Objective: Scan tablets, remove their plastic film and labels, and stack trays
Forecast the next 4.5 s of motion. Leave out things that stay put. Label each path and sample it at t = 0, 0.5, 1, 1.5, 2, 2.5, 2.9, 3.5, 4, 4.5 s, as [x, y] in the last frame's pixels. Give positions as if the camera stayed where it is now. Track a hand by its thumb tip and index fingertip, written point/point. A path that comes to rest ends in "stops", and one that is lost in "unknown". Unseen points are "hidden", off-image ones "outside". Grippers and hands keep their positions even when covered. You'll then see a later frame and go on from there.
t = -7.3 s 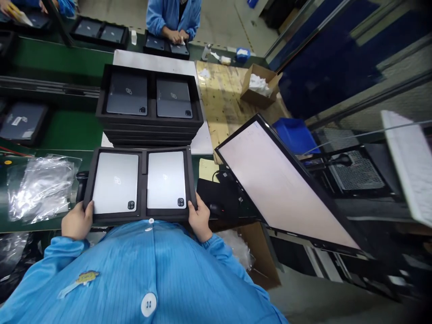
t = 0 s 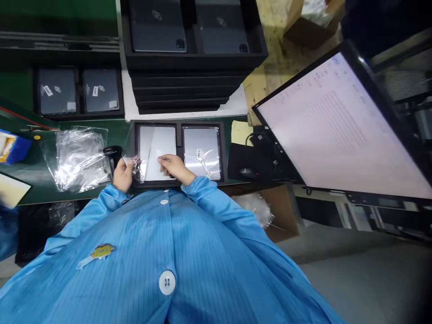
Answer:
gray tablet: [158, 152] [158, 152] [158, 152] [158, 148] [152, 136] [158, 141] [155, 147] stops
clear plastic film: [140, 155] [118, 146] [98, 148] [81, 150] [81, 150] [81, 150] [81, 150] [81, 150] hidden hidden
clear plastic film: [202, 155] [202, 155] [202, 155] [202, 155] [202, 155] [202, 155] [201, 150] [190, 146] [94, 131] hidden
small white barcode label: [159, 157] [154, 153] [154, 152] [174, 151] [170, 153] hidden hidden hidden hidden hidden
left hand: [134, 159]/[133, 158] [123, 153]/[125, 153] unknown
right hand: [155, 160]/[157, 162] [156, 154]/[155, 157] [156, 154]/[155, 156] [174, 151]/[174, 157] [172, 158]/[170, 160] [192, 165]/[192, 165] [225, 173]/[223, 176] [205, 157]/[206, 159] [200, 154]/[199, 156] [200, 153]/[200, 155]

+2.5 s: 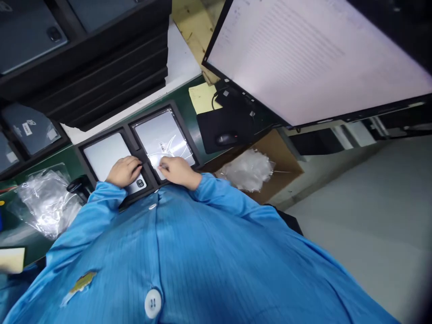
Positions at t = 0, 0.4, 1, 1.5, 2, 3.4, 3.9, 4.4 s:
black two-slot foam tray: [136, 151] [136, 151] [136, 151] [136, 151] [136, 151] [136, 151] [136, 151] [142, 167]
gray tablet: [113, 161] [113, 168] [113, 168] [113, 168] [113, 168] [113, 168] [113, 168] [116, 179]
gray tablet: [164, 144] [164, 144] [164, 144] [164, 144] [164, 144] [150, 144] [161, 150] [164, 155]
clear plastic film: [165, 146] [165, 146] [153, 146] [40, 186] hidden [39, 222] stops
left hand: [139, 169]/[140, 168] [178, 167]/[174, 166] [151, 162]/[151, 167] [63, 171]/[79, 170] unknown
right hand: [158, 168]/[159, 168] [194, 162]/[194, 165] [170, 152]/[171, 154] [165, 150]/[164, 153] [164, 150]/[165, 152] [173, 152]/[173, 154] [194, 141]/[190, 141] [191, 161]/[189, 157]

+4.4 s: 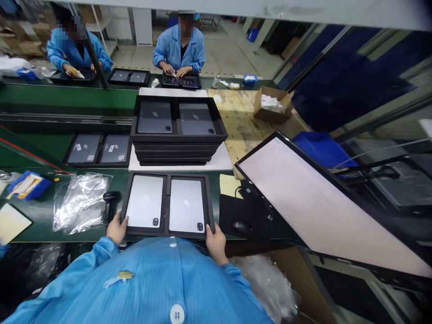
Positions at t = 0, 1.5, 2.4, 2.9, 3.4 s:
black two-slot foam tray: [167, 205] [172, 113] stops
black foam tray with two tablets: [100, 149] [100, 149] [90, 138] [49, 61] [122, 165]
gray tablet: [145, 202] [151, 112] stops
gray tablet: [187, 206] [195, 112] stops
right hand: [208, 223]/[206, 220] [202, 186]/[208, 177] unknown

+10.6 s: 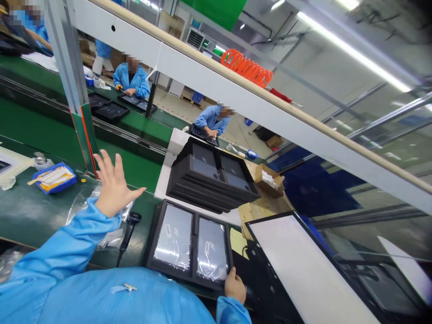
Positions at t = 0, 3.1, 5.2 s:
black foam tray with two tablets: [193, 246] [192, 246] [196, 233]

